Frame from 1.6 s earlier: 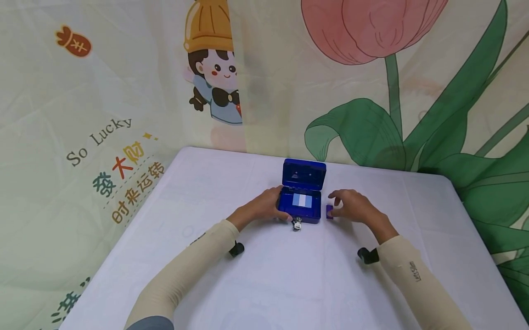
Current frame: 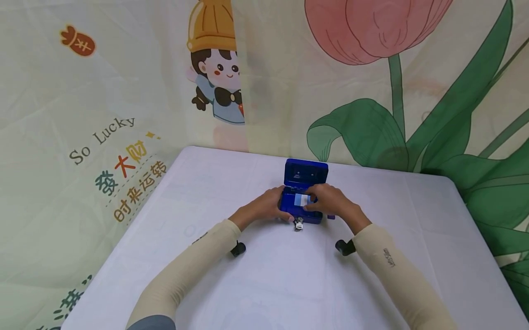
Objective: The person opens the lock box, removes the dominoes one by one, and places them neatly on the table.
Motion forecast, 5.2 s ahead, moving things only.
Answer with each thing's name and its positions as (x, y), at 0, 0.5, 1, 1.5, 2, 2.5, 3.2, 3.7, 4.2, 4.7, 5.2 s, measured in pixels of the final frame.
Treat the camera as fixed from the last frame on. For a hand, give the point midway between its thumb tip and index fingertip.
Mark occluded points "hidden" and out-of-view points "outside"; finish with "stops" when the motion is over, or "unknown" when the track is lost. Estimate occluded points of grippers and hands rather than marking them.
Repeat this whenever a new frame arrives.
light blue domino: (298, 200) (298, 200) (298, 200) (296, 200) (296, 200) (294, 202) (288, 204) stops
right hand: (290, 201) (286, 202) (283, 202) (282, 203) (281, 204) (279, 205) (273, 204) stops

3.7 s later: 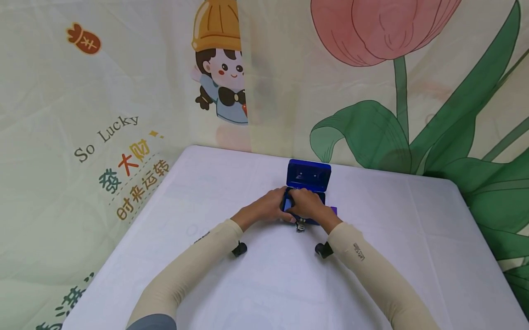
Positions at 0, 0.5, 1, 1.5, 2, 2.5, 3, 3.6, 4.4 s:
light blue domino: (288, 204) (287, 204) (287, 204) (289, 203) (295, 200) (299, 200) (302, 200) (306, 201) (315, 201)
right hand: (274, 203) (273, 204) (273, 204) (274, 202) (278, 201) (282, 199) (285, 200) (289, 201) (298, 202)

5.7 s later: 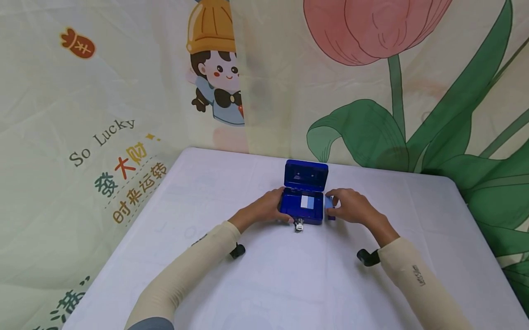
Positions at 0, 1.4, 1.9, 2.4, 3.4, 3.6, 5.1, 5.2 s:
light blue domino: (328, 203) (341, 209) (342, 213) (342, 213) (343, 214) (342, 214) hidden hidden
right hand: (311, 203) (323, 210) (324, 215) (324, 216) (323, 216) (323, 216) (298, 205) (297, 205)

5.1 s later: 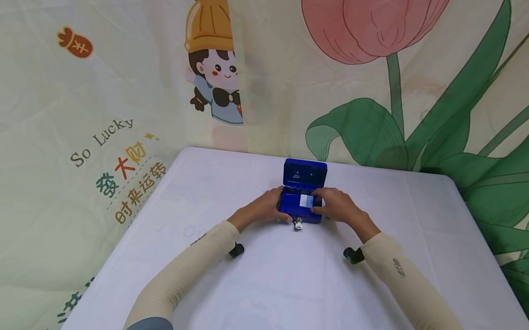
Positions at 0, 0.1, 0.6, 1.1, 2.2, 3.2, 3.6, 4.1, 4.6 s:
light blue domino: (310, 202) (310, 202) (310, 202) (308, 202) (300, 201) (292, 203) stops
white domino: (303, 201) (303, 201) (303, 201) (302, 201) (294, 201) (285, 202) stops
right hand: (297, 202) (296, 202) (295, 202) (291, 201) (284, 202) (274, 201) stops

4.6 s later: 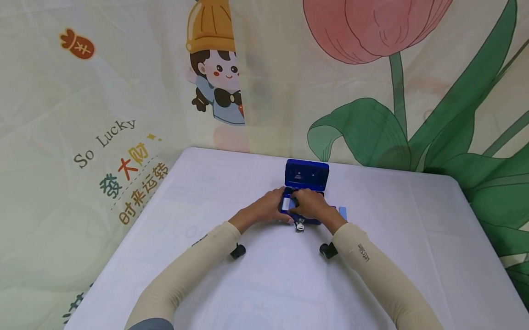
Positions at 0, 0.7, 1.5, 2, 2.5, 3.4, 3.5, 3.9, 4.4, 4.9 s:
light blue domino: (292, 204) (294, 202) (298, 201) (301, 201) (304, 200) (308, 202) (309, 202) (313, 201) (317, 201) (322, 202)
right hand: (276, 205) (278, 203) (282, 202) (285, 201) (288, 201) (292, 202) (293, 202) (296, 201) (301, 201) (306, 202)

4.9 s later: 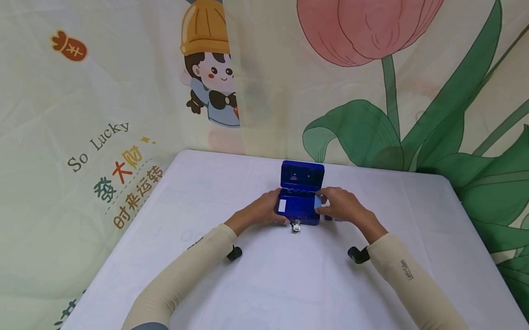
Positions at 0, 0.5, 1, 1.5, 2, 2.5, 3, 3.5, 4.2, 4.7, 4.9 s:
light blue domino: (317, 203) (326, 203) (339, 206) (344, 208) (348, 210) (350, 212) (349, 213) (349, 213) stops
right hand: (302, 202) (310, 204) (322, 207) (327, 208) (331, 210) (332, 213) (332, 214) (331, 215) (331, 212) (312, 205) (300, 203)

